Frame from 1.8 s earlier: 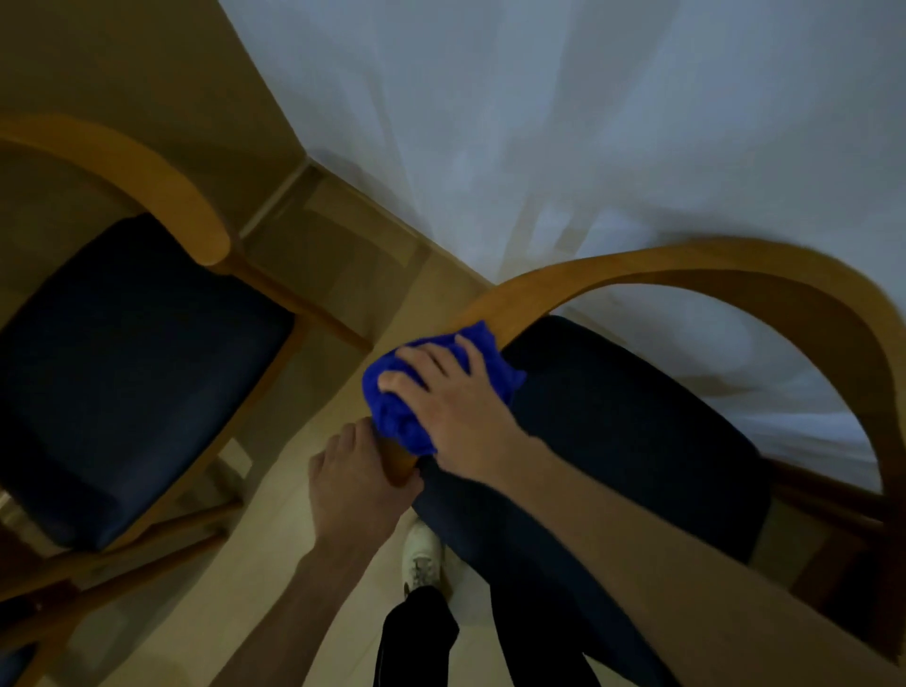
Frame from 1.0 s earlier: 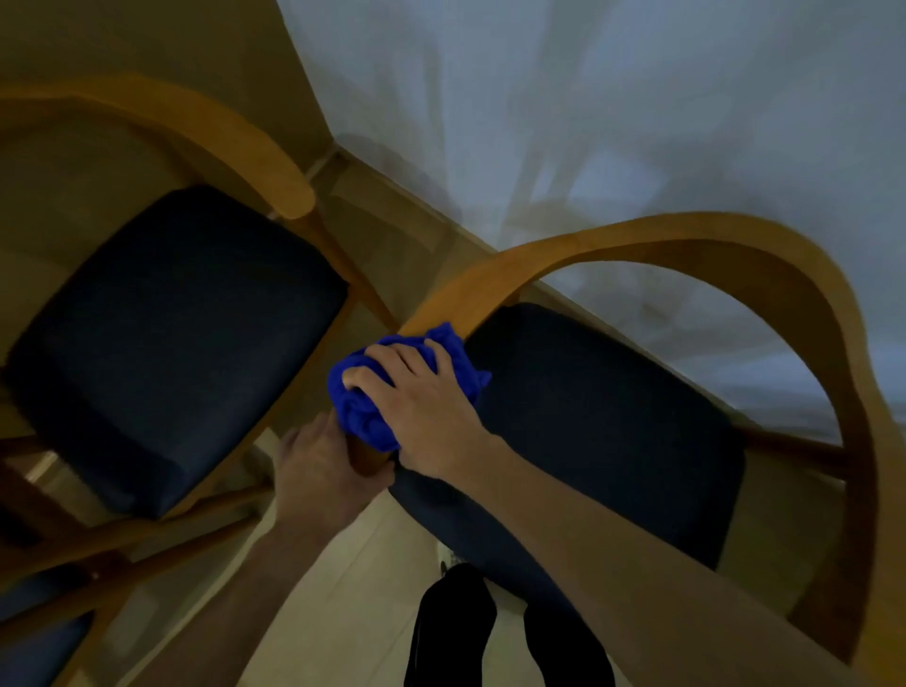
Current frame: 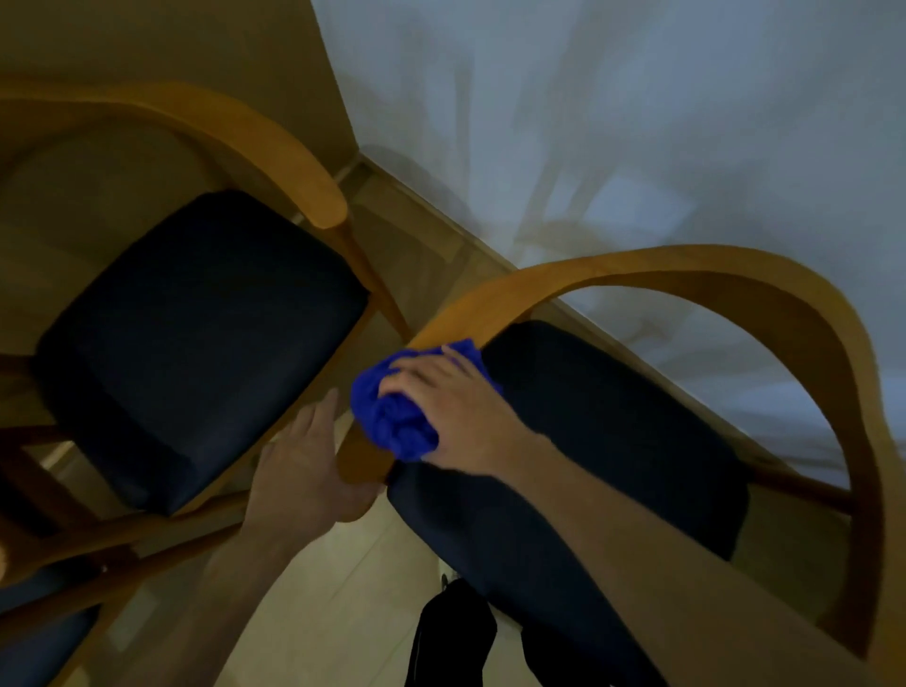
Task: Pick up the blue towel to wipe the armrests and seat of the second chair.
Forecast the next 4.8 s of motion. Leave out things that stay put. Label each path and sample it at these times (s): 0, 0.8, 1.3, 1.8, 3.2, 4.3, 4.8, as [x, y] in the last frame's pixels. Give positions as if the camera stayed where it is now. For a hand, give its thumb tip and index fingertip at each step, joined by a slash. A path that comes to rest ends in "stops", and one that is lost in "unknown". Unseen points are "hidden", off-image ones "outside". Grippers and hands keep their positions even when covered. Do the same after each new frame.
blue towel: [413, 397] [728, 268] [542, 281] [603, 260] [877, 319] [616, 257] [618, 257]
left hand: [389, 480]/[330, 385] [595, 375]/[598, 305] [506, 358]/[504, 305] [507, 343]/[496, 296] [760, 373]/[764, 322] [562, 306]/[549, 234] [602, 308]/[585, 237]
right hand: [409, 456]/[382, 386] [706, 310]/[745, 230] [534, 320]/[528, 244] [604, 299]/[588, 231] [829, 329]/outside [618, 281]/[604, 221] [611, 289]/[606, 219]

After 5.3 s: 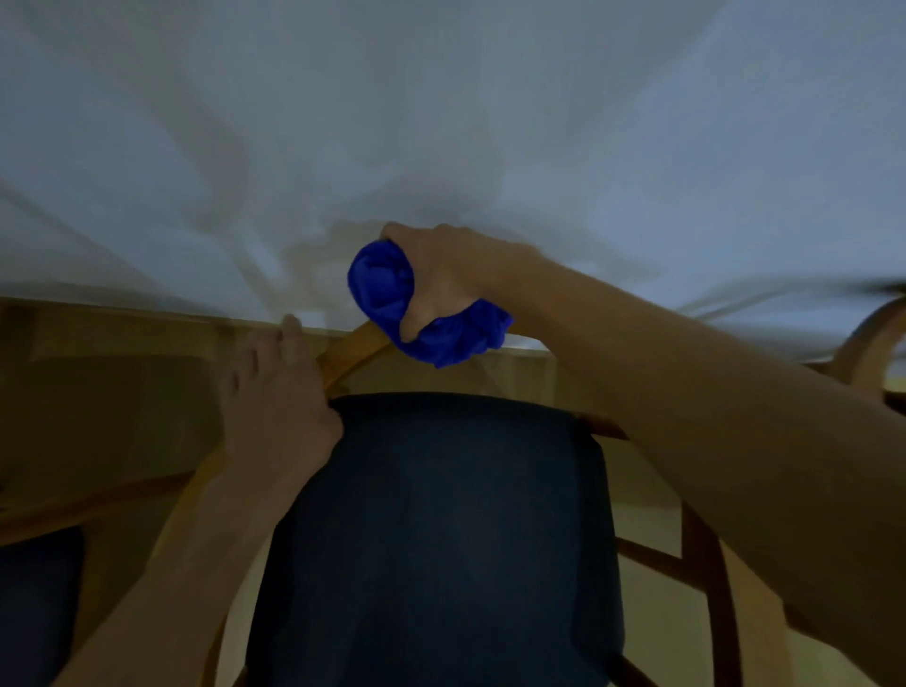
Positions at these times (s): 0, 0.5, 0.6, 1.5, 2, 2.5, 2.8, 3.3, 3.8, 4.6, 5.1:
blue towel: [411, 302] [577, 298] [607, 317] [770, 628] outside [759, 565] [695, 433] [572, 299] [364, 330] [587, 307] [737, 508]
left hand: [337, 407]/[283, 312] [495, 367]/[485, 263] [534, 377]/[534, 272] [701, 580]/[741, 499] outside/[710, 665] [680, 640]/[675, 562] [616, 495]/[614, 430] [490, 453]/[467, 382] [378, 478]/[337, 402] [516, 462]/[501, 384] [637, 563]/[636, 484]
right hand: [400, 339]/[381, 253] [547, 322]/[563, 239] [582, 341]/[609, 265] [718, 628]/[822, 597] outside [704, 566]/[807, 532] [665, 443]/[727, 383] [554, 322]/[582, 245] [352, 360]/[312, 288] [566, 328]/[612, 261] [691, 522]/[783, 472]

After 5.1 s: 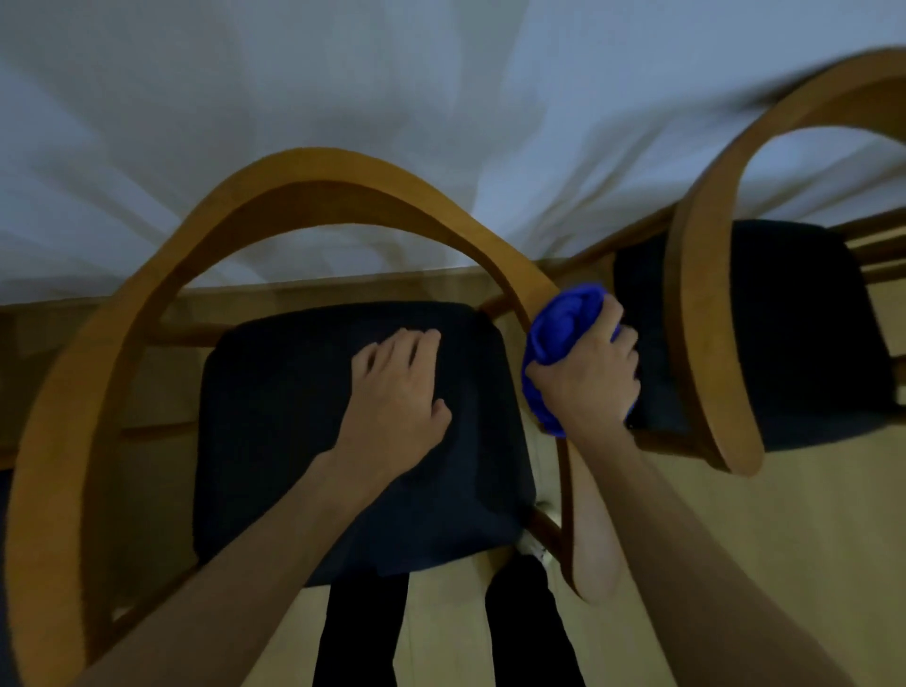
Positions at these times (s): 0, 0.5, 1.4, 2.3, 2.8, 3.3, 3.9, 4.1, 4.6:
blue towel: [563, 343] [608, 552] [632, 561] [464, 497] [308, 517] [309, 474] [298, 381] [326, 417] [314, 440]
left hand: [444, 397]/[436, 328] [513, 559]/[507, 488] [486, 568]/[476, 506] [450, 533]/[439, 503] [254, 537]/[248, 490] [260, 497]/[249, 474] [241, 441]/[238, 423] [278, 489]/[280, 487] [241, 477]/[240, 452]
right hand: [527, 365]/[600, 300] [562, 558]/[661, 531] [611, 617]/[643, 520] [454, 539]/[446, 449] [370, 522]/[336, 477] [388, 417]/[367, 433] [381, 402]/[380, 347] [416, 438]/[412, 419] [312, 458]/[314, 424]

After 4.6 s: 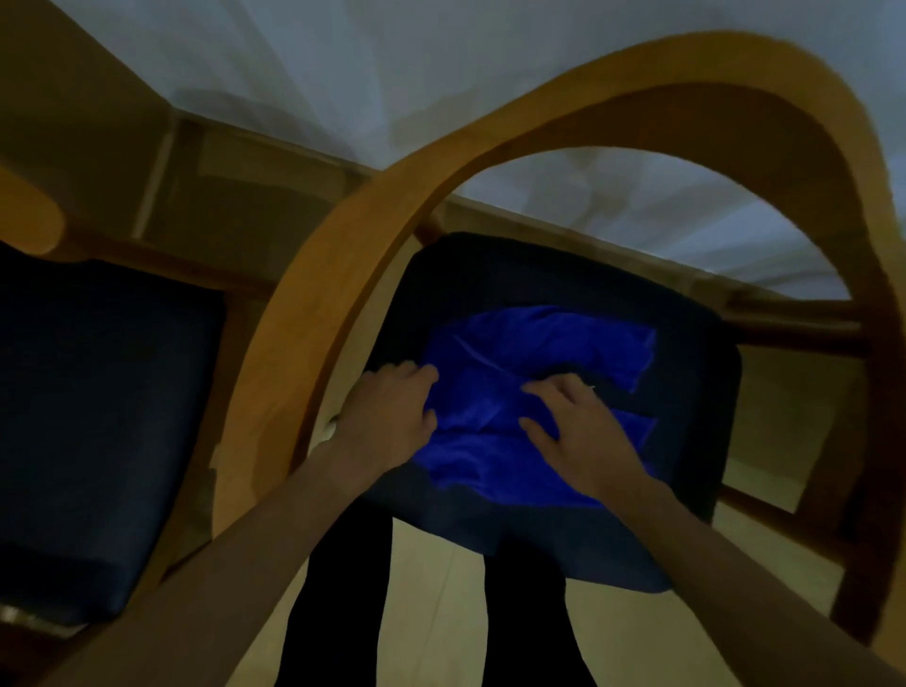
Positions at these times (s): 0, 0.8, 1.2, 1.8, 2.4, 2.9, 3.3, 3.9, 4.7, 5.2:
blue towel: [524, 399] [520, 401] [553, 391] [552, 313] [530, 313] [516, 315] [485, 338] [474, 322] [475, 312] [492, 231]
left hand: [436, 404]/[436, 375] [459, 398]/[446, 393] [552, 341]/[539, 346] [500, 402]/[497, 368] [430, 397]/[407, 347] [430, 389]/[401, 334] [415, 401]/[383, 342] [419, 429]/[381, 361] [418, 385]/[393, 357] [409, 382]/[378, 353]
right hand: [520, 420]/[523, 380] [492, 392]/[509, 389] [573, 373]/[565, 410] [534, 323]/[536, 343] [460, 319]/[469, 305] [441, 316]/[482, 256] [457, 366]/[436, 336] [422, 337]/[433, 285] [446, 348]/[454, 295] [474, 260]/[505, 186]

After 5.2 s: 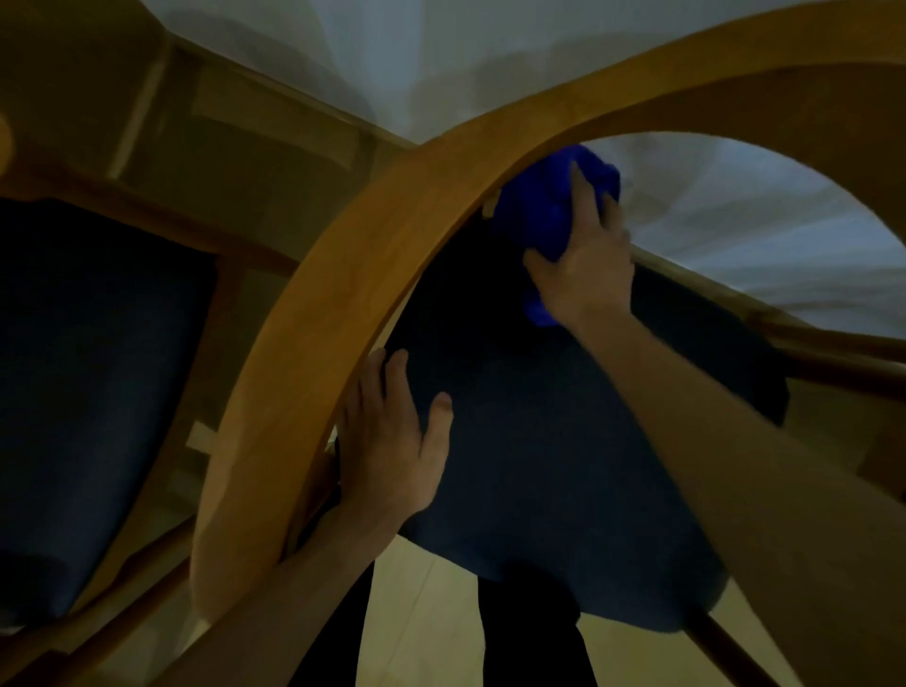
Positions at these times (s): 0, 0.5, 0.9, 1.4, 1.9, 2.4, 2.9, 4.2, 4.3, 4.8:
blue towel: [552, 221] [468, 387] [522, 276] [454, 477] [514, 303] [438, 566] [401, 491] [437, 538] [400, 443] [398, 428]
left hand: [443, 392]/[403, 351] [399, 416]/[378, 351] [400, 429]/[374, 362] [399, 549]/[381, 470] [398, 549]/[369, 490] [368, 651]/[330, 592] [349, 610]/[301, 560] [347, 633]/[305, 579] [349, 632]/[308, 578] [356, 625]/[311, 576]
right hand: [526, 253]/[576, 169] [460, 433]/[441, 375] [505, 294]/[517, 226] [464, 522]/[423, 473] [488, 351]/[484, 281] [439, 612]/[400, 568] [392, 547]/[360, 512] [468, 538]/[418, 522] [431, 454]/[395, 411] [382, 486]/[330, 388]

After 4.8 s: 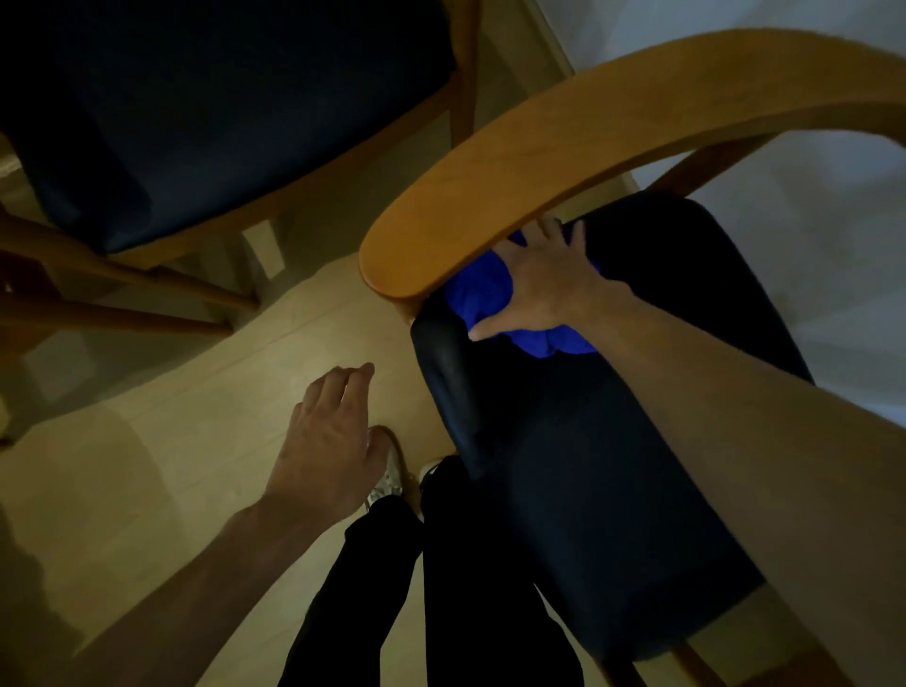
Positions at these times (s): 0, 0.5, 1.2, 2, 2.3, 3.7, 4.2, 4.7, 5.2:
blue towel: [517, 300] [500, 415] [607, 304] [597, 306] [577, 371] [619, 274] [579, 290] [493, 388] [529, 423]
left hand: [379, 425]/[368, 358] [378, 415]/[370, 354] [525, 335]/[530, 292] [502, 344]/[512, 291] [496, 339]/[518, 287] [493, 386]/[493, 327] [399, 415]/[406, 358] [378, 443]/[413, 371] [354, 435]/[384, 359]
right hand: [472, 335]/[482, 229] [493, 473]/[479, 448] [580, 370]/[588, 313] [561, 356]/[565, 319] [566, 405]/[562, 382] [570, 308]/[561, 269] [554, 305]/[559, 249] [453, 456]/[432, 427] [485, 461]/[460, 423]

